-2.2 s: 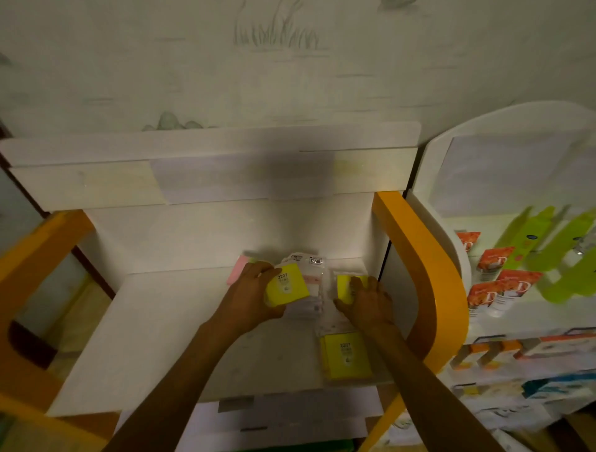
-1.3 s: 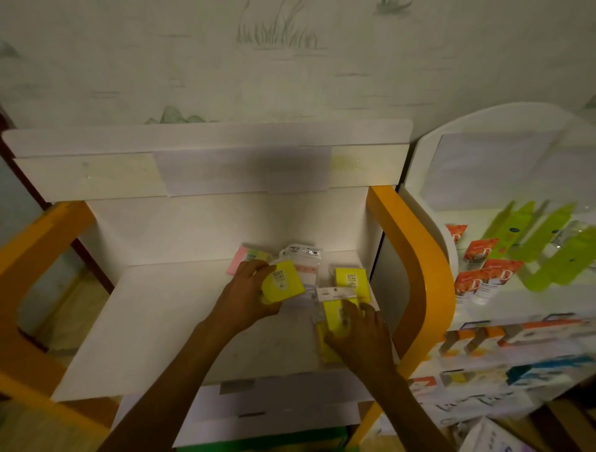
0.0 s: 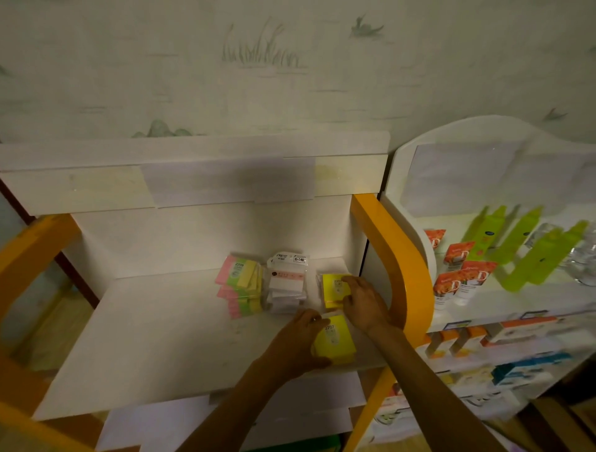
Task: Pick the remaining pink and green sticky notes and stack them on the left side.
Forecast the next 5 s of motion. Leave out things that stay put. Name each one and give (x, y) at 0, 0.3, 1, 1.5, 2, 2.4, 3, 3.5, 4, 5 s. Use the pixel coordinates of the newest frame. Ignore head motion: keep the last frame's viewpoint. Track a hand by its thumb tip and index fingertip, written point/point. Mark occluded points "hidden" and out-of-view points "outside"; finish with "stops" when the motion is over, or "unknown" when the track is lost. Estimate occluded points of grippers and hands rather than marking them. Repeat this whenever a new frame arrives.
yellow sticky note pack: (337, 289) (337, 289) (337, 287) (342, 285) (332, 264) (290, 269) (278, 285) (274, 288) (274, 292) (330, 326)
yellow sticky note pack: hidden hidden hidden hidden (334, 292) (334, 292) (335, 286) (337, 288) (326, 328) hidden
left hand: (333, 362)/(328, 316) (336, 342)/(326, 303) (331, 296)/(326, 270) (342, 297)/(337, 281) (334, 284)/(329, 251) (293, 290)/(287, 249) (282, 306)/(272, 266) (276, 310)/(266, 272) (277, 316)/(267, 274) (333, 347)/(324, 305)
right hand: (348, 296)/(345, 276) (344, 294)/(344, 275) (345, 294)/(347, 275) (347, 289)/(347, 270) (350, 281)/(351, 258) (332, 289)/(340, 271) (325, 299)/(339, 278) (326, 304)/(340, 276) (313, 344)/(329, 310) (345, 292)/(342, 273)

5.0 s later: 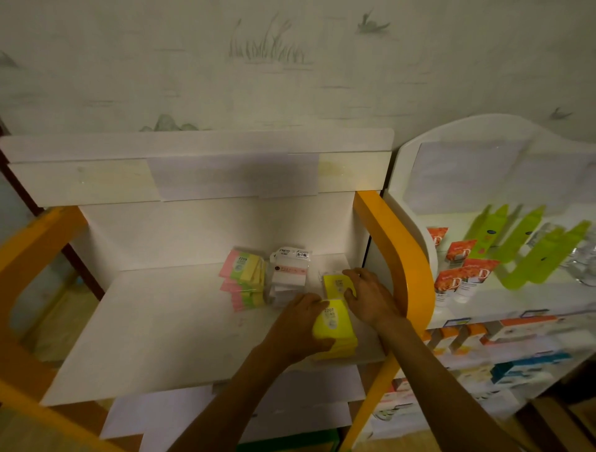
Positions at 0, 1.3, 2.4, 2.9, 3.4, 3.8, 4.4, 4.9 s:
yellow sticky note pack: (339, 287) (344, 283) (326, 250) (280, 269) (275, 272) (267, 277) (269, 285) (322, 304)
yellow sticky note pack: hidden hidden (335, 284) (331, 285) (336, 267) (329, 288) (322, 316) (335, 332)
left hand: (334, 340)/(326, 299) (345, 292)/(337, 272) (321, 271)/(320, 233) (279, 292)/(276, 249) (278, 296)/(270, 252) (267, 302)/(260, 260) (269, 310)/(261, 264) (322, 326)/(316, 278)
right hand: (347, 287)/(344, 268) (356, 285)/(354, 262) (347, 269)/(353, 250) (323, 299)/(336, 277) (325, 281)/(339, 263) (318, 303)/(332, 272) (309, 329)/(327, 294) (351, 280)/(348, 263)

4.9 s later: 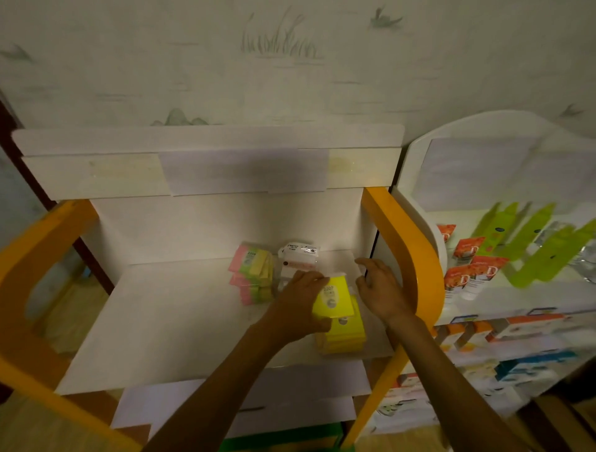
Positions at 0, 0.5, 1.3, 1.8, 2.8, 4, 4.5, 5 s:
yellow sticky note pack: (332, 298) (342, 312) stops
white note pack with pink label: (298, 263) (298, 263) (298, 263) (290, 259) (334, 247) (268, 296) (272, 328) (271, 334)
white note pack with blue label: hidden hidden hidden hidden (299, 267) (231, 257) (238, 270) (242, 282)
left hand: (332, 321)/(326, 273) (344, 329)/(335, 283) (244, 296)/(237, 271) (217, 298)/(215, 270) (304, 283)/(298, 260) (237, 284)/(224, 241) (241, 298)/(229, 254) (246, 310)/(235, 266)
right hand: (360, 275)/(357, 258) (355, 281)/(353, 265) (300, 267)/(308, 247) (274, 269)/(295, 252) (320, 263)/(334, 238) (255, 318)/(273, 286) (255, 347)/(274, 319) (276, 270)/(277, 254)

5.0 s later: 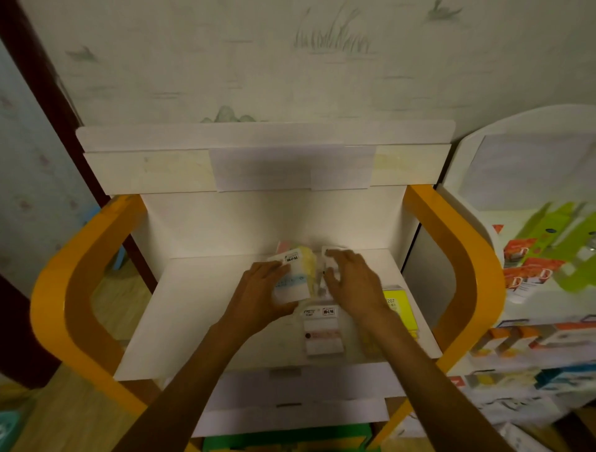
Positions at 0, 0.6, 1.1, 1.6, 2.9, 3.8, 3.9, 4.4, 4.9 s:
white note pack with blue label: (290, 278) (324, 328) (323, 332) (323, 332) (323, 332) (323, 332) hidden hidden hidden
white note pack with blue label: (332, 266) (332, 266) (332, 266) (343, 265) (282, 268) (272, 275) (271, 277) (269, 279) (294, 292)
white note pack with blue label: hidden hidden hidden hidden (330, 269) (323, 288) (316, 310) (314, 321) (323, 329)
left hand: (297, 305)/(284, 262) (334, 354)/(326, 318) (347, 286)/(336, 256) (344, 284)/(339, 257) (289, 297)/(274, 245) (277, 302)/(261, 253) (275, 304)/(259, 255) (272, 306)/(257, 257) (300, 318)/(289, 271)
right hand: (327, 267)/(327, 250) (363, 259)/(361, 245) (366, 263)/(365, 247) (374, 265)/(374, 249) (314, 281)/(334, 262) (307, 304)/(322, 269) (302, 326)/(317, 287) (302, 336)/(314, 300) (327, 265)/(328, 239)

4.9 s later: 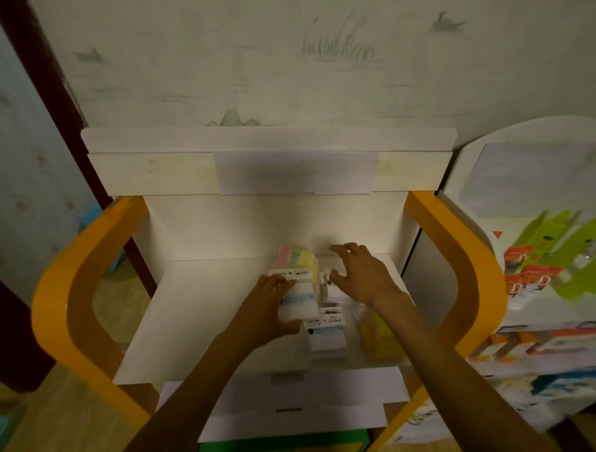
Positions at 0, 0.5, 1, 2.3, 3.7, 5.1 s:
white note pack with blue label: (297, 296) (325, 326) (323, 333) (323, 333) (323, 333) hidden
white note pack with pink label: (337, 288) (337, 288) (337, 288) (318, 256) (275, 279) (331, 325)
white note pack with blue label: hidden hidden hidden (339, 284) (322, 296) hidden
left hand: (303, 322)/(292, 275) (331, 354)/(324, 310) (343, 290)/(334, 260) (322, 276)/(314, 236) (282, 301)/(270, 256) (339, 342)/(330, 301)
right hand: (331, 269)/(331, 243) (348, 273)/(348, 248) (364, 277)/(366, 256) (350, 266)/(353, 247) (310, 315)/(321, 278) (359, 271)/(360, 250)

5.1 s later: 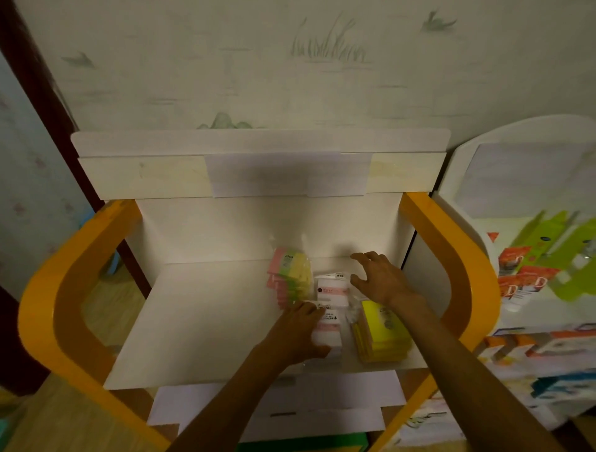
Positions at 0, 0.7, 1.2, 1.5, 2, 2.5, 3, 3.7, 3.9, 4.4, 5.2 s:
white note pack with pink label: (332, 290) (332, 290) (338, 287) (340, 287) (341, 269) (295, 254) (263, 267) (262, 270) (259, 275) (248, 284) (283, 290)
white note pack with pink label: hidden hidden hidden hidden hidden (333, 287) (326, 287) (328, 266) (331, 265) (310, 309) (318, 326)
left hand: (331, 347)/(323, 304) (345, 281)/(338, 252) (348, 310)/(341, 286) (340, 308)/(342, 282) (350, 287)/(344, 251) (304, 281)/(296, 236) (271, 293)/(261, 248) (271, 296)/(259, 253) (268, 300)/(258, 257) (256, 310)/(247, 264) (295, 316)/(286, 270)
right hand: (352, 274)/(353, 252) (365, 275)/(366, 256) (372, 273)/(370, 255) (373, 274)/(373, 257) (377, 271)/(377, 254) (332, 278)/(335, 258) (314, 300)/(327, 280) (317, 281)/(330, 255) (318, 282)/(331, 250) (296, 328)/(310, 291) (327, 282)/(332, 256)

